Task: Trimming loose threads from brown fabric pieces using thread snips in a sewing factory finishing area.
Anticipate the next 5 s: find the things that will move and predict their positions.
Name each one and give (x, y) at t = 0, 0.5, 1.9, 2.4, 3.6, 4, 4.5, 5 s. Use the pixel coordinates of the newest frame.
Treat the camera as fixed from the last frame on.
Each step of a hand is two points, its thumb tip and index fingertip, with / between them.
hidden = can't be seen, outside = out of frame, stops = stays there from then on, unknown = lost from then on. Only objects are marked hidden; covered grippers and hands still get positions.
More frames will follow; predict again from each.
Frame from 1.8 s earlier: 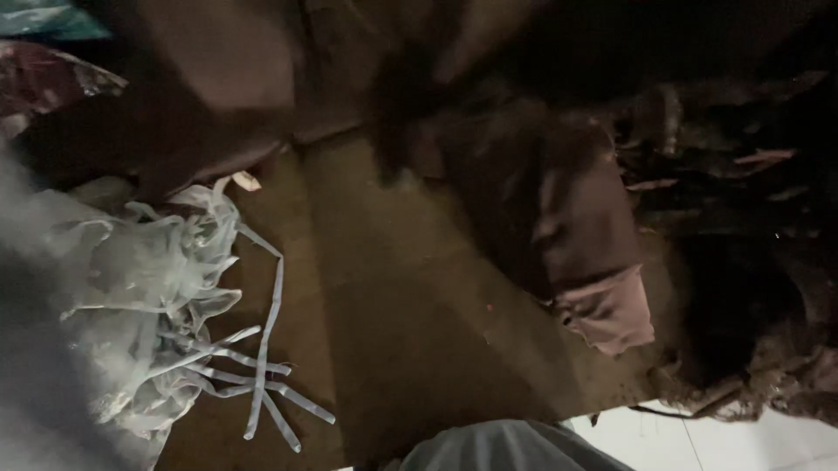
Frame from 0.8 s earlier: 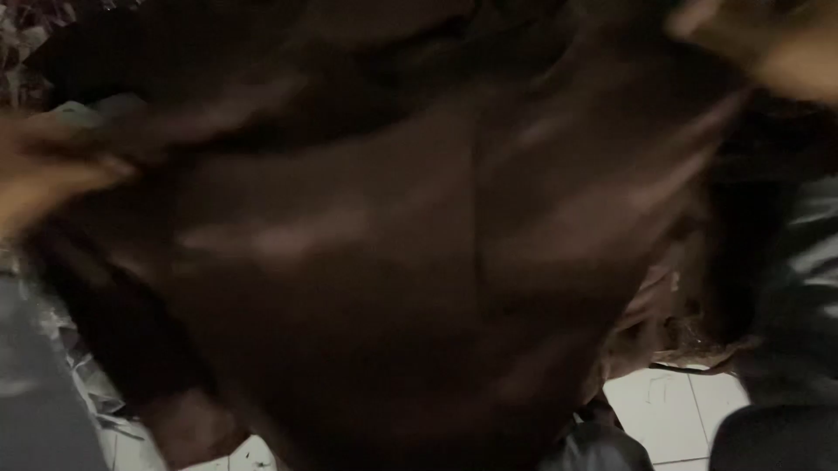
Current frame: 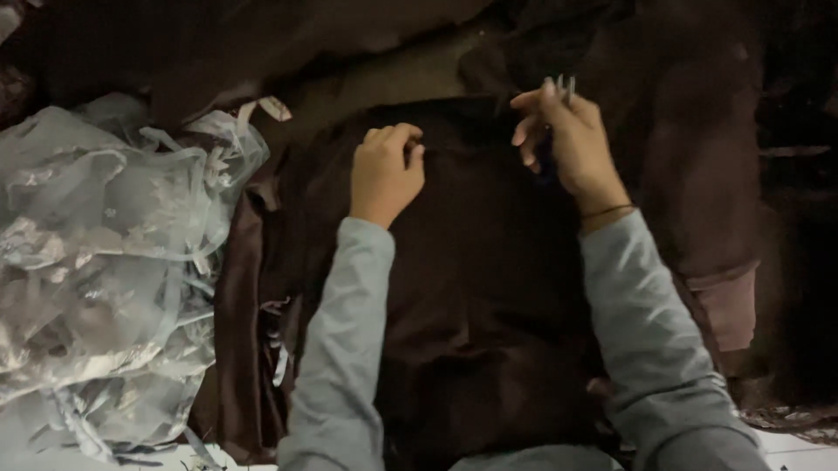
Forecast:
dark brown satin garment: (452, 294) (458, 265) (526, 321) (544, 318) (542, 325) (543, 327) (542, 326) (535, 322)
blue-handled thread snips: (555, 131) (549, 128) (648, 181) (648, 177) (645, 188) (623, 223) (619, 218) (626, 194)
left hand: (417, 150)/(418, 135) (452, 160)/(445, 140) (533, 182)/(550, 170) (551, 181)/(564, 155) (569, 181)/(570, 189) (577, 189)/(580, 198) (575, 188)/(579, 197) (530, 159)/(536, 164)
right hand: (549, 77)/(517, 102) (553, 84)/(523, 97) (590, 182)/(598, 205) (560, 205)/(588, 187) (634, 199)/(595, 144) (574, 244)/(582, 210) (576, 232)/(586, 211) (556, 220)/(558, 214)

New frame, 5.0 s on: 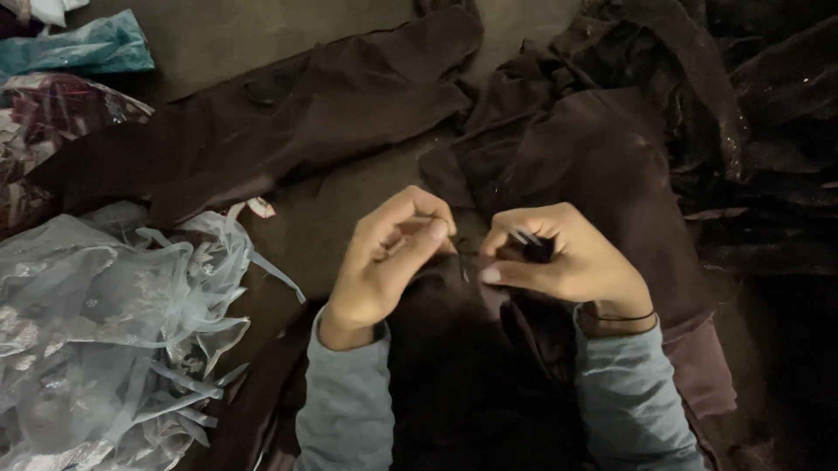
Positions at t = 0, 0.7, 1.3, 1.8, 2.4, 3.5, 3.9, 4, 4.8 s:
blue-handled thread snips: (534, 245) (543, 222) (567, 249) (522, 266) (570, 253) (527, 254) (522, 254) (523, 254) (532, 269)
left hand: (443, 218)/(451, 224) (464, 246)/(473, 258) (461, 241)/(478, 250) (478, 242)/(495, 236) (466, 240)/(485, 240) (463, 239)/(481, 241) (470, 242)/(489, 247) (470, 243)/(488, 247) (476, 253)/(495, 257)
right hand: (479, 272)/(480, 267) (502, 223)/(500, 251) (501, 252)/(501, 251) (523, 264)/(501, 245) (493, 247)/(501, 227) (497, 268)/(506, 223) (499, 267)/(508, 235) (498, 269)/(508, 236) (501, 284)/(516, 252)

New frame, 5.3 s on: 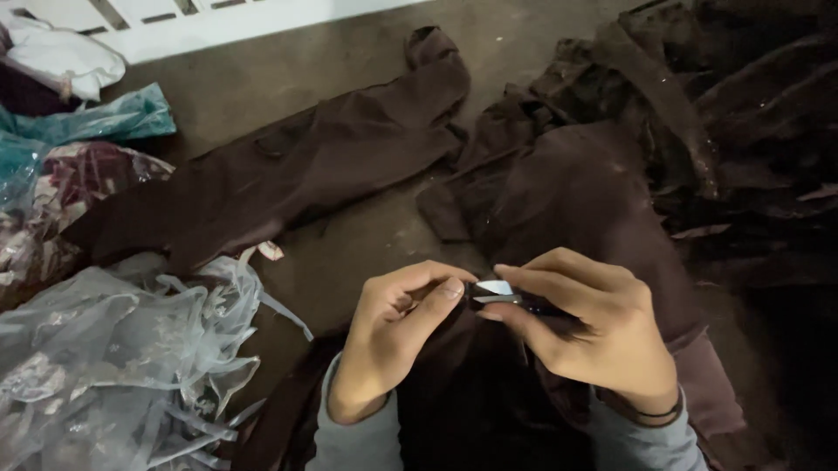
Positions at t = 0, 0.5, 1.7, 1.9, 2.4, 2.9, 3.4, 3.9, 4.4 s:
dark brown satin garment: (471, 392) (467, 393) (468, 398) (464, 396) (469, 388) (468, 391) (508, 350) (480, 383) (400, 398)
blue-handled thread snips: (517, 297) (517, 296) (535, 269) (536, 273) (550, 263) (534, 282) (588, 228) (572, 261) (421, 315)
left hand: (459, 284)/(477, 287) (457, 285)/(477, 285) (462, 305)/(471, 292) (458, 297)/(459, 281) (436, 292)/(424, 293) (432, 287)/(433, 281) (542, 408)/(550, 389) (458, 269)/(473, 243) (326, 243)/(320, 214)
right hand: (486, 313)/(498, 277) (495, 305)/(501, 285) (488, 287)/(498, 297) (489, 286)/(493, 292) (496, 272)/(502, 286) (490, 304)/(500, 295) (557, 232)/(541, 217) (507, 277)/(495, 243) (388, 323)/(409, 285)

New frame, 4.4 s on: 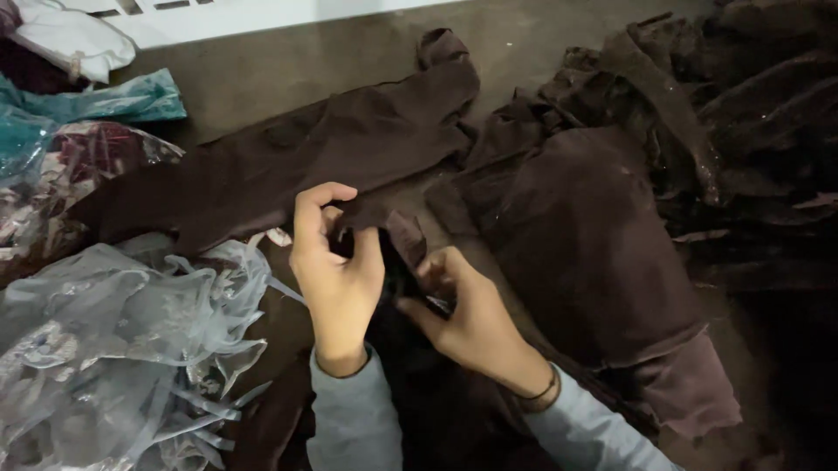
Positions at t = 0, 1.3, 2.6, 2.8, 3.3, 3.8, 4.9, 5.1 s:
dark brown satin garment: (419, 379) (487, 352) (485, 347) (495, 347) (492, 358) (490, 324) (491, 351) (493, 351)
blue-handled thread snips: (439, 301) (610, 246) (600, 227) (586, 224) (576, 248) (629, 228) (570, 281) (569, 282)
left hand: (353, 225)/(351, 195) (442, 242)/(444, 238) (338, 202)/(357, 206) (469, 262)/(454, 238) (464, 237)/(461, 251) (471, 190)/(466, 167) (478, 265)/(459, 224) (482, 267)/(464, 225)
right hand: (406, 308)/(428, 272) (575, 223)/(560, 223) (573, 191)/(573, 178) (567, 183)/(563, 170) (533, 259)/(506, 240) (605, 213)/(576, 230) (532, 305)/(539, 256) (527, 305)/(538, 258)

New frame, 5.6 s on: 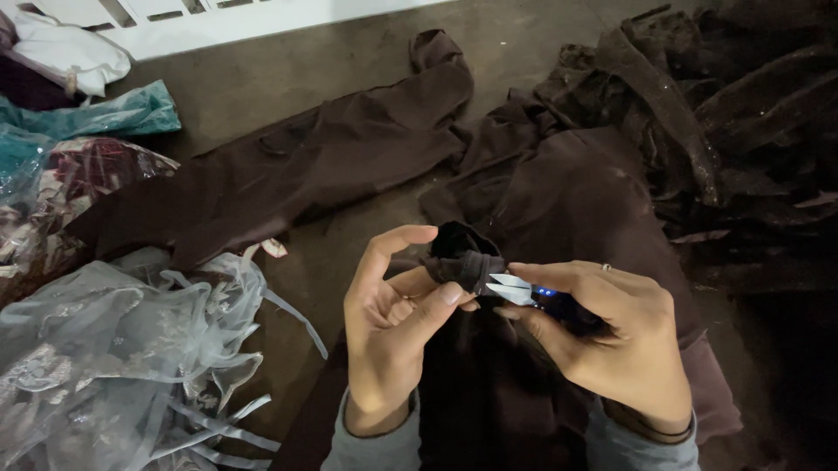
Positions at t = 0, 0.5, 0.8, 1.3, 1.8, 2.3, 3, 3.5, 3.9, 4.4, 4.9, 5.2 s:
dark brown satin garment: (471, 373) (476, 372) (476, 373) (478, 388) (480, 391) (473, 395) (492, 375) (485, 373) (484, 373) (493, 389) stops
blue-handled thread snips: (542, 297) (569, 295) (581, 279) (572, 284) (565, 267) (539, 287) (580, 267) (576, 252) (567, 242) (549, 305) (534, 311) (537, 311)
left hand: (458, 287)/(438, 236) (447, 278)/(427, 230) (454, 284)/(441, 238) (459, 292)/(459, 269) (450, 287)/(462, 270) (429, 316)/(431, 311) (454, 288)/(439, 233) (469, 281)/(478, 287) (472, 281)/(484, 275) (483, 306)/(495, 297) (487, 313)/(500, 308) (484, 309)/(499, 306)
right hand: (503, 312)/(515, 277) (526, 300)/(542, 271) (530, 286)/(550, 259) (510, 292)/(489, 248) (526, 285)/(539, 298) (500, 316)/(501, 302) (551, 265)/(553, 283) (542, 251)/(537, 250) (568, 257)/(551, 198) (523, 312)/(531, 284) (518, 321)/(525, 302) (517, 323)/(519, 294)

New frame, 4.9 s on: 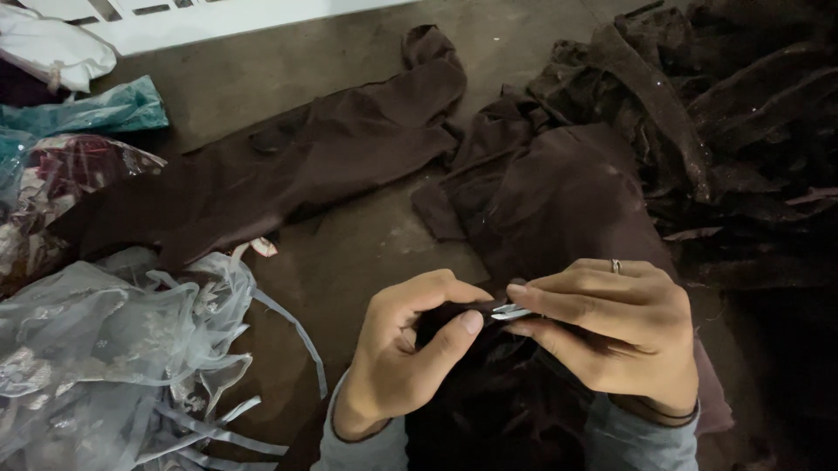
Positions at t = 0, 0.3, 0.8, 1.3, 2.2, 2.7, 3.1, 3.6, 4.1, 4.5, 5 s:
dark brown satin garment: (484, 395) (485, 396) (480, 388) (456, 379) (468, 374) (490, 373) (478, 381) (479, 382) (475, 390) stops
blue-handled thread snips: (526, 311) (530, 312) (593, 233) (546, 264) (577, 270) (557, 223) (548, 270) (548, 279) (535, 294) (535, 291) (544, 283)
left hand: (478, 314)/(492, 308) (475, 310)/(491, 306) (464, 303)/(481, 302) (365, 276)/(375, 265) (388, 265)/(391, 274) (428, 276)/(410, 278) (431, 287)/(409, 289) (436, 293)/(409, 300) (448, 303)/(424, 306) (442, 298)/(439, 256) (443, 298)/(443, 248)
right hand: (510, 322)/(517, 302) (509, 323)/(511, 295) (575, 246)/(576, 221) (511, 267)/(508, 271) (549, 254)/(558, 279) (530, 217)/(510, 227) (536, 279)/(538, 212) (523, 280)/(529, 260) (523, 299)/(522, 285) (520, 297)/(522, 278) (536, 287)/(531, 275)

